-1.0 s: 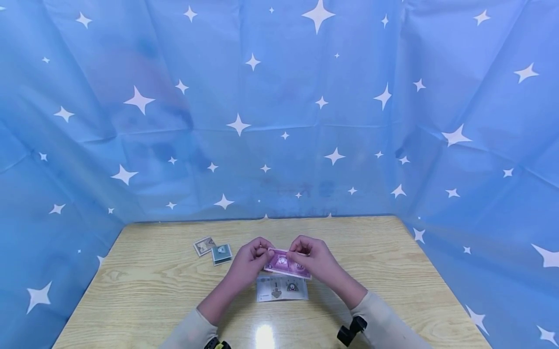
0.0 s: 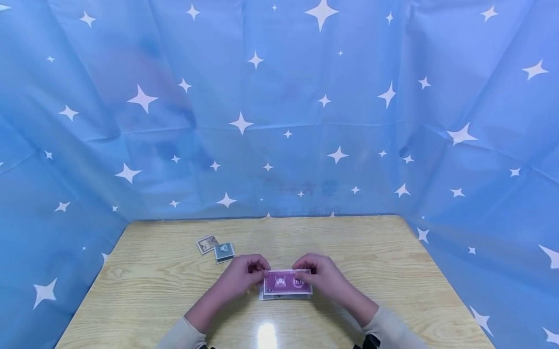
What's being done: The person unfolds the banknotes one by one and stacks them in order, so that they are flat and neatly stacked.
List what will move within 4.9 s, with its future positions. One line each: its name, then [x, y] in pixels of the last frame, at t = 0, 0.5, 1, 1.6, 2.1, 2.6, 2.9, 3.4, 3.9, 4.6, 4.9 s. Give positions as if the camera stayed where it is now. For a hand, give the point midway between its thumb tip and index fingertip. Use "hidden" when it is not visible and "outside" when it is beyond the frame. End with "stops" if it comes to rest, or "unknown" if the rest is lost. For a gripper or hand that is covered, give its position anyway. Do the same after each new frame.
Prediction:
left hand: [276, 274] [274, 278] [272, 279] [273, 280] [273, 277] [249, 250] [234, 244] [226, 248] [227, 256] stops
right hand: [300, 274] [298, 279] [296, 280] [298, 279] [298, 274] [280, 255] [263, 249] [245, 242] [235, 250] stops

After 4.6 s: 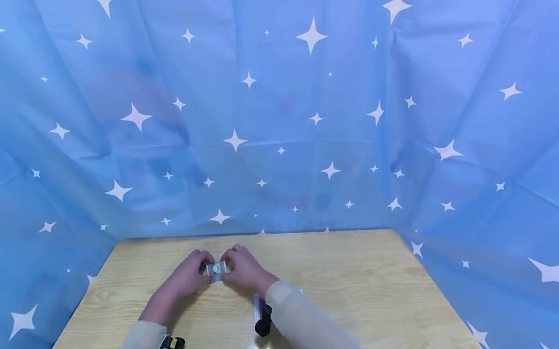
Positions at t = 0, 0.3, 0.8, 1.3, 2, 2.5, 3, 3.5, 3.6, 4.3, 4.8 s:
teal-green banknote: [217, 271] [219, 273] [230, 267] [258, 268] [286, 275] [288, 277] [285, 271] stops
left hand: [219, 274] [221, 271] [238, 259] [258, 261] [284, 270] stops
right hand: [227, 270] [229, 267] [239, 259] [268, 258] [295, 265] [299, 267] [300, 269] [301, 270] [301, 270] [295, 272] [294, 270]

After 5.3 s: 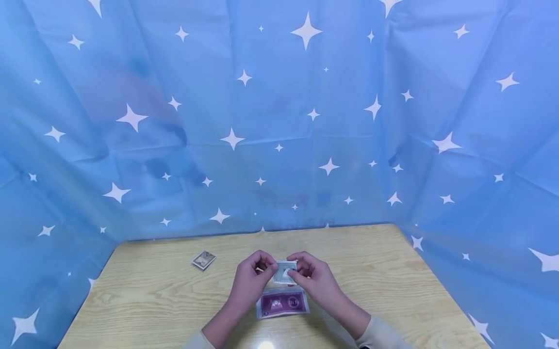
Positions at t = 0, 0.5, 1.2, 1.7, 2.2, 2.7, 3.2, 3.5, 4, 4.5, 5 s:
teal-green banknote: [286, 272] [285, 275] [287, 277] [289, 283] [283, 293] [280, 301] [279, 302] [279, 302] [279, 303] [270, 307] [270, 307]
left hand: [283, 266] [283, 265] [280, 261] [283, 269] [280, 285] [278, 292] [277, 296] [275, 297] [275, 297] [272, 291] [235, 264]
right hand: [294, 268] [294, 269] [295, 273] [295, 272] [296, 282] [294, 289] [293, 293] [293, 295] [294, 295] [290, 287] [264, 269]

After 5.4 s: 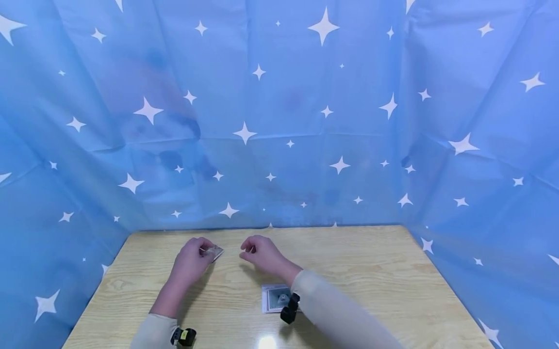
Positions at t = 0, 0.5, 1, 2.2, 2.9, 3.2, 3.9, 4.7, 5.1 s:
tan banknote: [212, 253] [212, 253] [209, 252] [225, 254] [256, 268] [272, 275] [282, 281] stops
left hand: [220, 251] [216, 249] [216, 254] [230, 251] [263, 261] [277, 267] [287, 273] stops
right hand: [247, 253] [228, 244] [219, 250] [233, 249] [266, 261] [282, 268] [294, 276] [295, 276] [299, 279]

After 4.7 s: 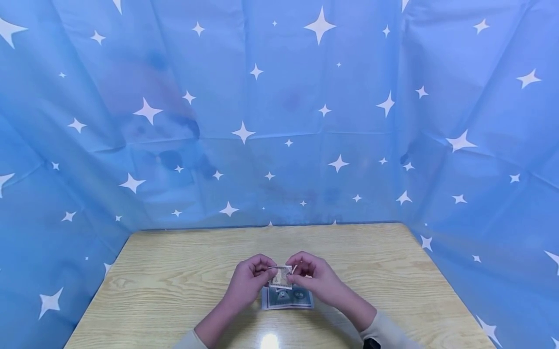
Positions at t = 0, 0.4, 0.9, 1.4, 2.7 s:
tan banknote: [280, 277] [281, 280] [282, 280] [291, 283] [288, 295]
left hand: [283, 270] [283, 272] [285, 272] [285, 274] [283, 289]
right hand: [294, 273] [297, 276] [298, 277] [298, 275] [299, 288]

